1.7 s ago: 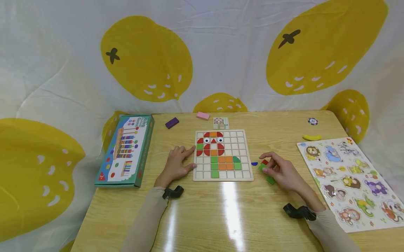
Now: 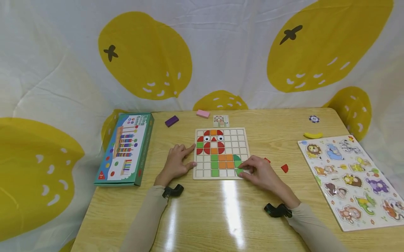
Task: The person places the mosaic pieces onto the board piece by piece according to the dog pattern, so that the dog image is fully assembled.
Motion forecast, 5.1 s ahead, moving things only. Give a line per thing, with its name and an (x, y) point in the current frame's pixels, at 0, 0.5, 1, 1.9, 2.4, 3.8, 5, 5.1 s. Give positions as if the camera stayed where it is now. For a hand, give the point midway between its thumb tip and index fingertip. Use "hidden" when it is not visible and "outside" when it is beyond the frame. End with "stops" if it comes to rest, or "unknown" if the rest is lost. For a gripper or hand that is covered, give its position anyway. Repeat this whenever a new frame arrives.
green square mosaic tile: (272, 178) (272, 178) (272, 178) (272, 178) (272, 178) hidden (246, 140) (238, 138)
red quarter-circle mosaic tile: (268, 160) (268, 160) (267, 161) (265, 161) (259, 147) (226, 139) stops
right hand: (239, 174) (239, 174) (238, 171) (265, 162) (259, 146) (232, 135) (246, 142) (240, 140)

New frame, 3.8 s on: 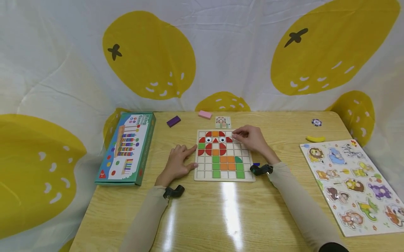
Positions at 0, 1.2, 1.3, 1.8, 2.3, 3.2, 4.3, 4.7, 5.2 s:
green square mosaic tile: hidden (248, 142) (241, 140) (230, 145) stops
red quarter-circle mosaic tile: (288, 171) (288, 171) (288, 171) (288, 171) (284, 167) (279, 161) (230, 151) stops
right hand: (234, 137) (249, 143) (242, 142) (232, 146) (242, 145) (279, 161) (231, 152) (231, 152) (257, 158)

